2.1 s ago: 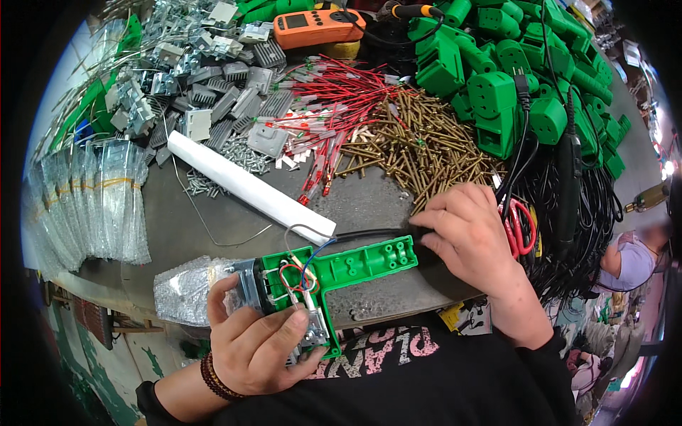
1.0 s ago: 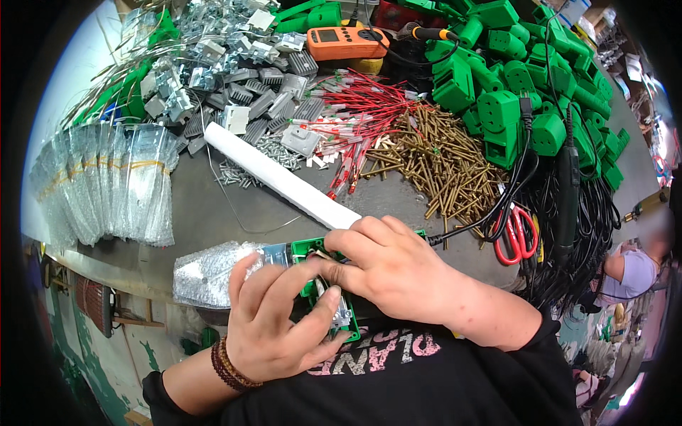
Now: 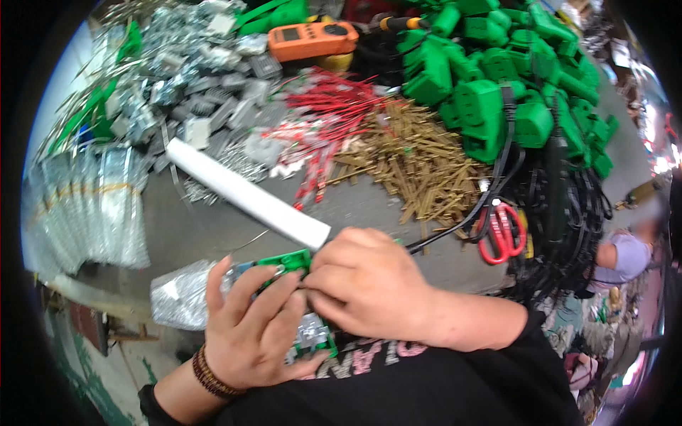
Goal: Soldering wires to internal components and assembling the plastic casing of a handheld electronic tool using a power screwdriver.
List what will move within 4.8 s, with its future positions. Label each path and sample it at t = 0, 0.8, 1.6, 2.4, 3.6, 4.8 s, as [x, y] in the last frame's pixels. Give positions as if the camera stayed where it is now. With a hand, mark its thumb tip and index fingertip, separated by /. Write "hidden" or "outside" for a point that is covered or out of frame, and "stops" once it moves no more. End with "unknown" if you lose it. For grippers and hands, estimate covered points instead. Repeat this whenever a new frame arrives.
left hand: [322, 349]/[295, 301] [318, 350]/[293, 301] [316, 356]/[298, 293] [305, 348]/[294, 293] [315, 357]/[291, 289] [326, 358]/[299, 294]
right hand: [320, 294]/[318, 282] [311, 280]/[320, 274] [603, 114]/[605, 111] [563, 56]/[564, 51] [595, 165]/[604, 149] [275, 15]/[268, 9]

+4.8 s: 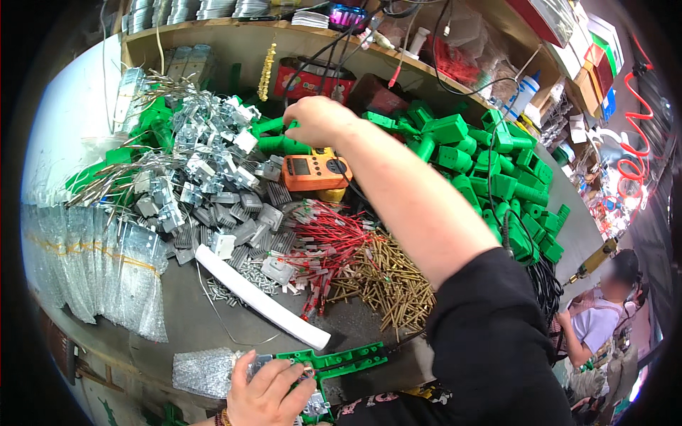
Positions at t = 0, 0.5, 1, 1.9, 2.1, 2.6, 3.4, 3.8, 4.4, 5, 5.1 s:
green tool body with bubble-wrapped plate and cord: [304, 371] [292, 364] [306, 355] [308, 367] [303, 374] [299, 371] [300, 368] [296, 371] [293, 366] [278, 365] [279, 364]
green plastic casing cover: [279, 125] [278, 122] [300, 86] [434, 376] [344, 385] [327, 386] [325, 383] [319, 380] [316, 374] stops
left hand: [329, 424]/[310, 378] [308, 395]/[313, 376] [332, 413]/[316, 373] [329, 421]/[313, 370] [330, 419]/[306, 367] [315, 425]/[315, 364] outside/[327, 380] outside/[319, 385] [305, 417]/[314, 376] [300, 423]/[319, 377] [300, 420]/[318, 375]
right hand: [296, 136]/[290, 126] [284, 123]/[283, 120] [313, 119]/[331, 116] [392, 368]/[392, 338] [355, 376]/[355, 344] [353, 373]/[349, 346] [352, 377]/[343, 346] [328, 420]/[305, 419] [327, 423]/[305, 411] [324, 406]/[333, 406] [324, 405]/[337, 406]

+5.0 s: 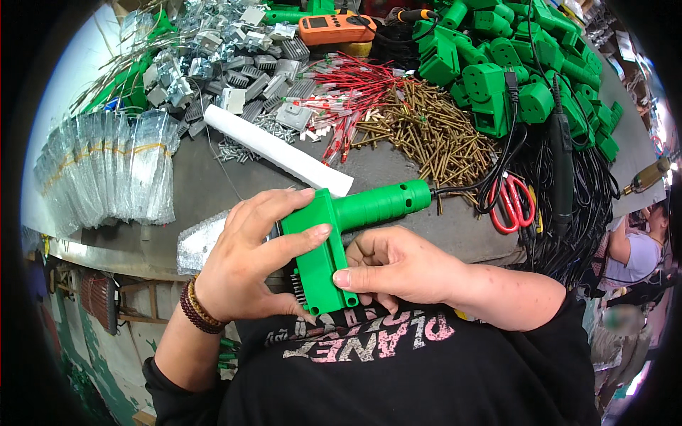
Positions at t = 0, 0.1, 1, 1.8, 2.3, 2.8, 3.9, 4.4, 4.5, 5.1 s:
green tool body with bubble-wrapped plate and cord: [288, 232] [288, 230] [290, 237] [324, 241] [304, 240] [292, 250] [297, 245] [304, 246] [298, 245] [281, 236]
green plastic casing cover: [322, 240] [322, 238] [322, 243] [355, 247] [326, 254] [309, 268] [321, 259] [329, 263] [322, 265] [316, 246]
long white folded paper strip: [277, 150] [277, 150] [277, 150] [277, 150] [277, 150] [277, 150] [277, 150] [277, 150] [277, 150] [307, 94]
long brass screw: hidden hidden hidden hidden hidden hidden [359, 174] [349, 187] [348, 189] [336, 205]
left hand: [310, 309]/[327, 234] [310, 305]/[326, 232] [293, 237]/[306, 200] [317, 210]/[317, 209] [322, 208]/[329, 195] [404, 167]/[395, 162] [358, 190]/[361, 172] [364, 206]/[358, 193] [352, 198]/[342, 184] [238, 160]/[228, 155]
right hand: [334, 280]/[351, 285] [334, 279]/[355, 284] [322, 191]/[352, 274] [367, 178]/[383, 185] [408, 135]/[417, 136] [444, 169]/[433, 168] [362, 259]/[367, 250] [361, 249]/[344, 242] [363, 262]/[340, 254] [340, 96]/[332, 82]

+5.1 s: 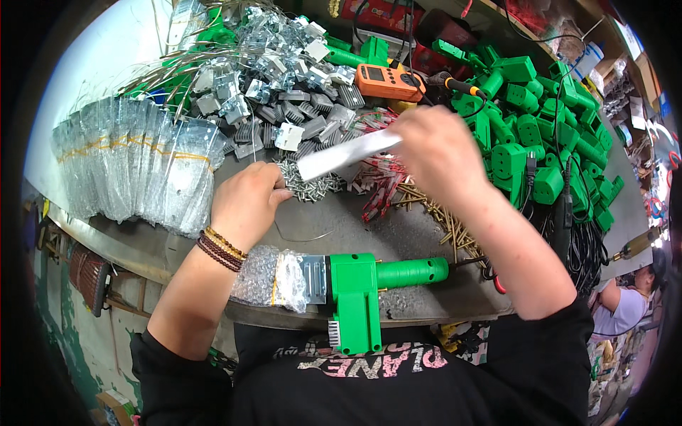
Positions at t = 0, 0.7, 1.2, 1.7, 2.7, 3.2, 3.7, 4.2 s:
green tool body with bubble-wrapped plate and cord: [323, 279] [323, 279] [323, 279] [323, 279] [331, 285] [337, 292] stops
green plastic casing cover: [357, 292] [357, 292] [357, 292] [357, 292] [359, 296] [357, 317] stops
long white folded paper strip: [362, 149] [357, 125] stops
black power screwdriver: [563, 229] [563, 229] [563, 229] [563, 229] [563, 229] [563, 229] [563, 229] [617, 243]
left hand: [281, 192]/[272, 185] [340, 355]/[349, 344] [306, 310]/[314, 302] [303, 192]/[298, 185] [358, 251]/[353, 245] [405, 270]/[396, 248] [396, 292]/[411, 259] [392, 293]/[415, 261]
right hand: [392, 159]/[388, 145] [363, 233]/[365, 223] [384, 349]/[385, 332] [361, 208]/[362, 197] [363, 192]/[364, 184] [441, 260]/[431, 251] [478, 264]/[477, 242] [595, 243]/[613, 222]

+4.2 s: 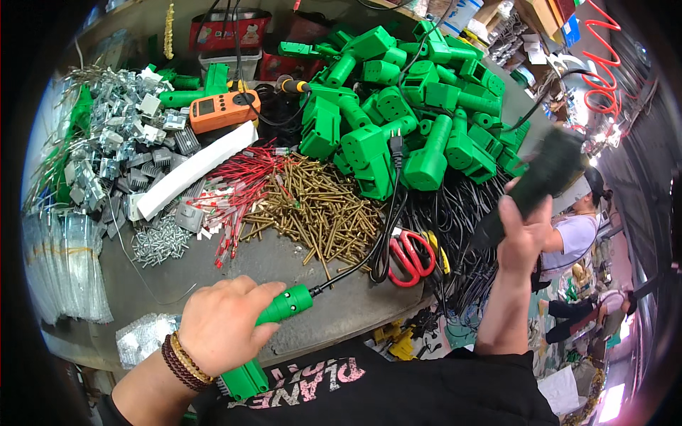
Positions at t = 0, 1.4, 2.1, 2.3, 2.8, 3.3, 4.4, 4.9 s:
green tool body with bubble-wrapped plate and cord: [218, 339] [217, 333] [222, 325] [221, 304] [221, 297] [226, 290] stops
green plastic casing cover: [243, 362] [257, 367] [263, 360] [266, 334] [277, 329] [281, 320] [289, 316] [290, 320]
black power screwdriver: [530, 192] [319, 271] [362, 320] [340, 317] [288, 407] outside outside outside
left hand: [271, 328]/[281, 291] [281, 323]/[278, 287] [280, 312]/[274, 281] [279, 290]/[272, 262] [286, 286]/[272, 269] [280, 284]/[275, 274] [284, 280]/[279, 277] [282, 279]/[285, 276]
right hand: [497, 203]/[517, 170] [396, 354]/[317, 203] [471, 358]/[326, 223] [381, 385]/[329, 314] outside/[262, 420] unknown

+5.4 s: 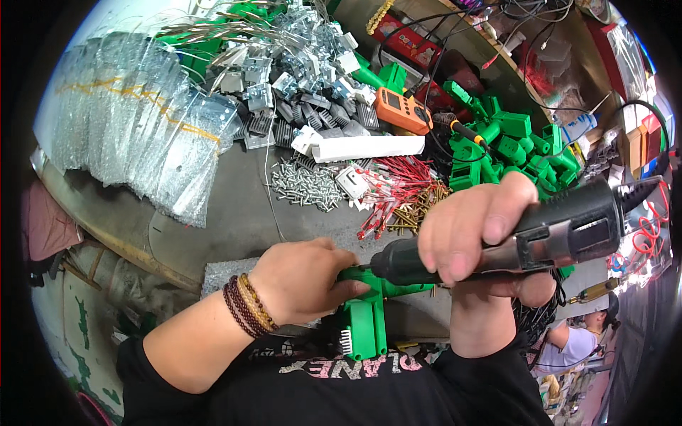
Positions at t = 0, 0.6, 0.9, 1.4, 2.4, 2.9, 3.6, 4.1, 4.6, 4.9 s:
green tool body with bubble-wrapped plate and cord: [336, 285] [332, 291] [339, 303] [344, 310] [339, 313] [346, 298] [335, 297] [336, 296] stops
green plastic casing cover: [367, 304] [362, 309] [367, 320] [372, 318] [372, 315] [370, 305] stops
black power screwdriver: [501, 240] [500, 207] [543, 262] [492, 284] [492, 309] [481, 298] [463, 304] stops
long brass screw: hidden hidden hidden [395, 309] [402, 321] [394, 290] [383, 280] [385, 281] [390, 281] [391, 280]
left hand: [357, 291]/[347, 267] [358, 286]/[346, 269] [359, 312]/[353, 282] [358, 343]/[360, 294] [349, 340]/[355, 324] [330, 337]/[351, 285] [325, 313]/[354, 270] [326, 315]/[363, 267] [334, 314]/[357, 270] [334, 314]/[357, 269]
right hand: [551, 323]/[498, 227] [536, 270]/[409, 196] [575, 315]/[526, 242] [546, 289]/[527, 267] [537, 303]/[535, 273] [528, 295]/[520, 275] [505, 304]/[498, 276] [503, 305]/[496, 283] [500, 313]/[494, 293] [500, 315]/[497, 295]

